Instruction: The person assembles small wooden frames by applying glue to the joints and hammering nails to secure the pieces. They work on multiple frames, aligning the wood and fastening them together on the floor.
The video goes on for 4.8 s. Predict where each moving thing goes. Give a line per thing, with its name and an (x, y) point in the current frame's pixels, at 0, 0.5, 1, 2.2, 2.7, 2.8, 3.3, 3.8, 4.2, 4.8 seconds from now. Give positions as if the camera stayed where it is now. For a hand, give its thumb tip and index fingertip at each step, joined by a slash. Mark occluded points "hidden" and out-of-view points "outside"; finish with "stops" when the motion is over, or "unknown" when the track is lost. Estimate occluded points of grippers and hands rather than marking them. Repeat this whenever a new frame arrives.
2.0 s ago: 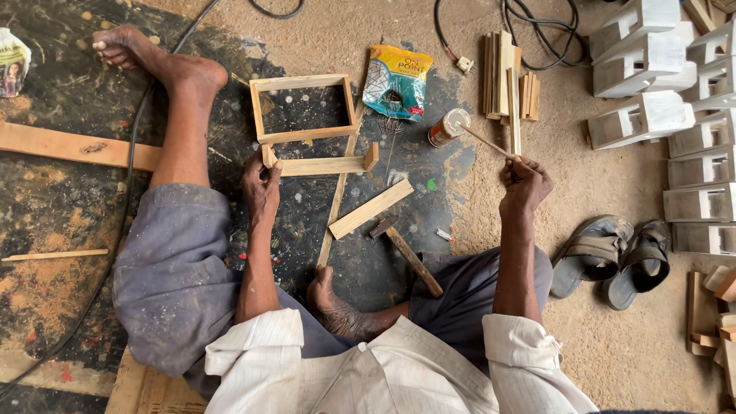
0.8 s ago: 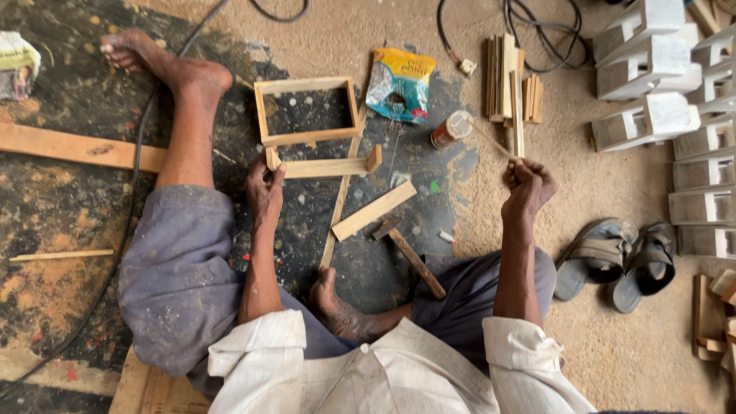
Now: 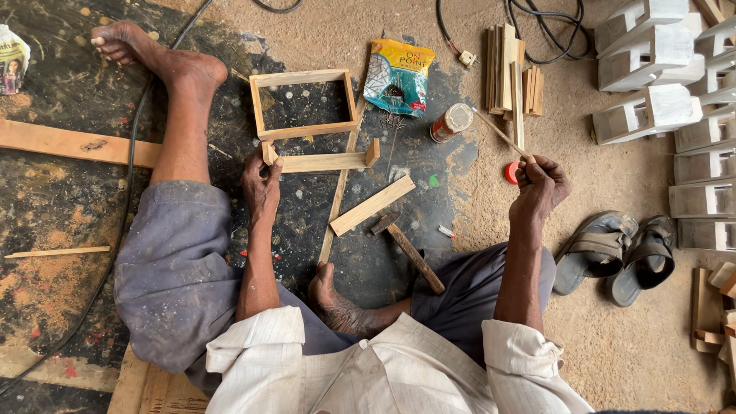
thin wooden glue stick: (500, 133) (491, 144) (445, 133) (287, 157) (277, 154) (277, 157) (273, 148) (268, 144) (287, 157) (353, 153)
U-shaped wooden frame: (322, 162) (322, 161) (323, 160) (291, 162) (282, 158) (283, 159) (279, 157) stops
left hand: (281, 158)/(272, 144) (280, 158)/(272, 141) (283, 155)/(275, 135) (255, 148)/(243, 131) (251, 147)/(238, 129) (249, 150)/(236, 129) (244, 147)/(232, 129) stops
right hand: (535, 160)/(536, 159) (519, 165)/(519, 162) (475, 168)/(471, 160) (320, 161)/(320, 161) (309, 157)/(307, 158) (309, 159)/(308, 160) (305, 152)/(303, 154) (300, 148)/(299, 149) (312, 159)/(311, 157) (377, 166)/(376, 163)

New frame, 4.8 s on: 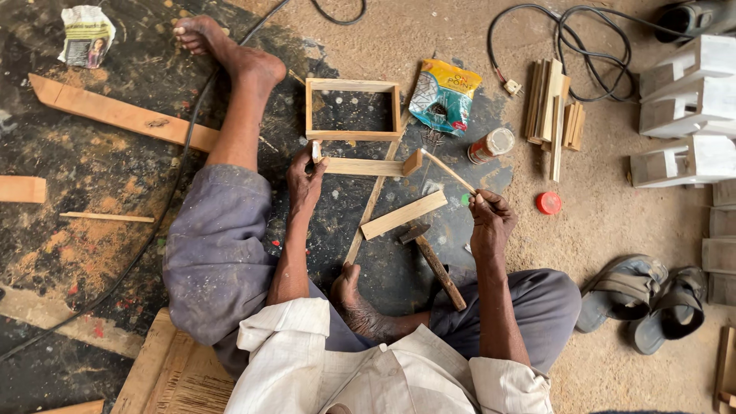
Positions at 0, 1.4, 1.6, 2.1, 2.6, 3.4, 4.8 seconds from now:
thin wooden glue stick: (453, 175) (446, 177) (447, 187) (451, 182) (448, 177) (455, 177) (504, 152)
left hand: (331, 151)/(323, 132) (328, 157)/(320, 138) (328, 156)/(321, 138) (329, 154)/(321, 136) (326, 158)/(318, 140) (327, 159)/(319, 139) (328, 169)/(314, 153)
right hand: (481, 194)/(480, 189) (472, 197)/(472, 191) (477, 205)/(478, 199) (479, 203)/(478, 199) (478, 196)/(478, 191) (478, 200)/(478, 195) (511, 177)/(527, 166)

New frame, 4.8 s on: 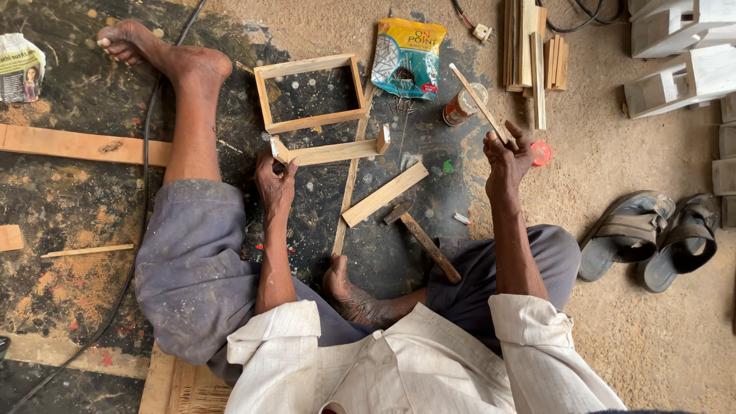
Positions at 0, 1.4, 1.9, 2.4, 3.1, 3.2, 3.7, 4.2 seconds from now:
U-shaped wooden frame: (332, 152) (347, 168) (348, 167) (348, 167) (348, 167) (348, 167) (348, 167) (318, 170)
flat pale wooden slat: (384, 193) (384, 193) (384, 193) (384, 189) (349, 151) (346, 152) (346, 152) (331, 152)
left hand: (300, 155)/(284, 141) (309, 161)/(300, 149) (312, 202)/(309, 202) (340, 209)/(341, 207) (284, 169)/(284, 147) (284, 170)/(287, 153) (284, 171)/(284, 146) (383, 164)/(393, 125)
right hand: (492, 128)/(507, 113) (406, 220)/(410, 190) (434, 184)/(434, 166) (427, 179)/(426, 165) (415, 163)/(413, 153) (411, 165)/(409, 153) (407, 168)/(407, 154) (395, 170)/(400, 139)

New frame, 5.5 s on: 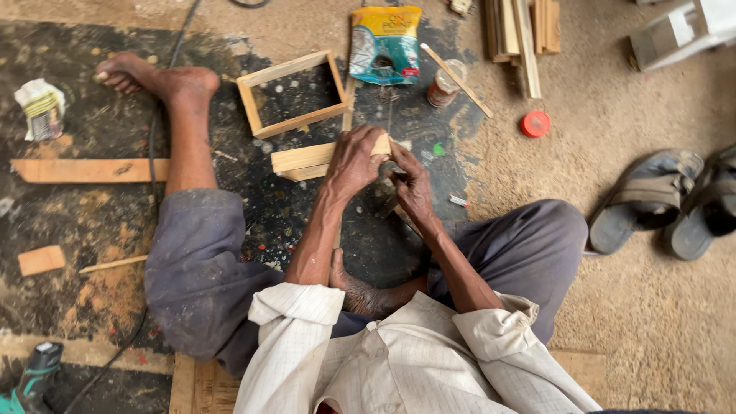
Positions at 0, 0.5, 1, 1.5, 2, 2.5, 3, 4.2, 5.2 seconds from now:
U-shaped wooden frame: (311, 173) (344, 164) (335, 164) (332, 168) (294, 178) (306, 175) stops
flat pale wooden slat: (321, 155) (340, 148) (333, 149) (330, 153) (303, 159) (313, 158) stops
left hand: (380, 158)/(380, 133) (315, 162)/(321, 119) (292, 171)/(285, 144) (285, 174)/(282, 148) (367, 167)/(360, 131) (380, 158)/(376, 127) (373, 159)/(372, 134) stops
right hand: (389, 174)/(386, 143) (382, 154)/(387, 120) (396, 142)/(388, 122) (390, 148)/(379, 126) (390, 174)/(390, 150) (378, 161)/(382, 133) (380, 156)/(375, 134) (380, 153)/(370, 129) (379, 154)/(371, 129)

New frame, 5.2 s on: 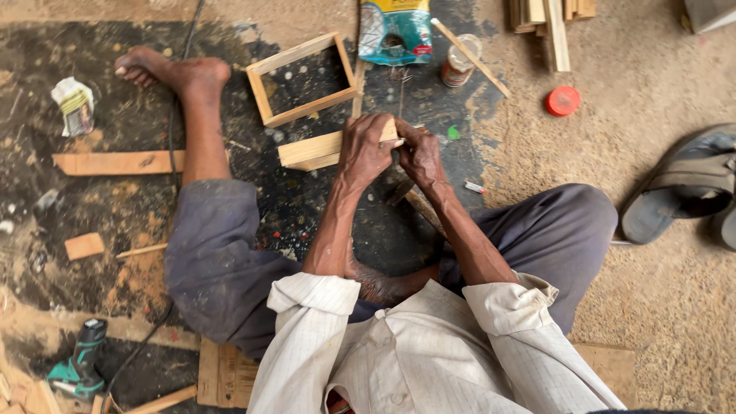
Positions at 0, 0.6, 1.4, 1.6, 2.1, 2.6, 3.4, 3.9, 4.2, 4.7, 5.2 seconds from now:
wooden-handled hammer: (420, 207) (420, 207) (420, 207) (415, 196) (445, 163) (416, 147) (412, 147) (403, 147) (404, 147) (396, 149) (407, 149)
left hand: (393, 143)/(389, 117) (387, 144)/(386, 117) (394, 142)/(392, 114) (394, 140)/(395, 110) (406, 135)/(400, 106) (400, 137)/(398, 111) (398, 136)/(400, 112) (398, 133)/(400, 111) (397, 134)/(401, 107) (404, 131)/(404, 108) (399, 137)/(400, 109)
right hand: (399, 139)/(389, 113) (393, 141)/(388, 116) (404, 150)/(403, 114) (415, 193)/(424, 166) (449, 180)/(463, 148) (448, 163)/(437, 132) (441, 159)/(432, 135) (445, 156)/(433, 133) (443, 159)/(430, 135) (446, 156)/(433, 134) (447, 155)/(438, 132)

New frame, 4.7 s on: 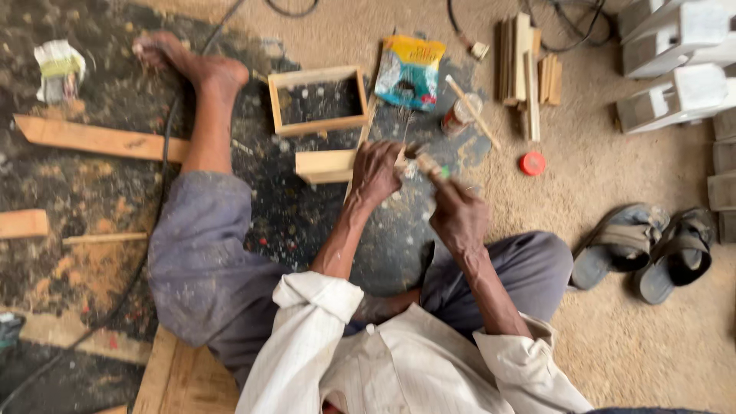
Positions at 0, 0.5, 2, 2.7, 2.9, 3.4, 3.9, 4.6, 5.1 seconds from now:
U-shaped wooden frame: (330, 177) (328, 177) (331, 179) (330, 178) (327, 174) (358, 174) (344, 189) (299, 199) (299, 200)
flat pale wooden slat: (338, 161) (340, 161) (339, 162) (341, 162) (341, 156) (348, 158) (350, 173) (312, 185) (313, 185)
wooden-handled hammer: (431, 170) (439, 172) (440, 172) (448, 185) (429, 214) (421, 263) (421, 263) hidden hidden
left hand: (399, 167)/(402, 147) (394, 170)/(400, 146) (395, 171)/(399, 146) (402, 170)/(403, 141) (398, 168)/(386, 151) (317, 158)/(316, 153) (352, 166)/(353, 163) (373, 196)/(376, 170) (372, 195)/(373, 171)
right hand: (443, 192)/(439, 170) (442, 191)/(442, 169) (439, 196)/(434, 177) (442, 208)/(451, 184) (424, 228)/(439, 198) (391, 174)/(392, 140) (388, 214)/(399, 180) (374, 194)/(376, 172) (379, 197)/(375, 169)

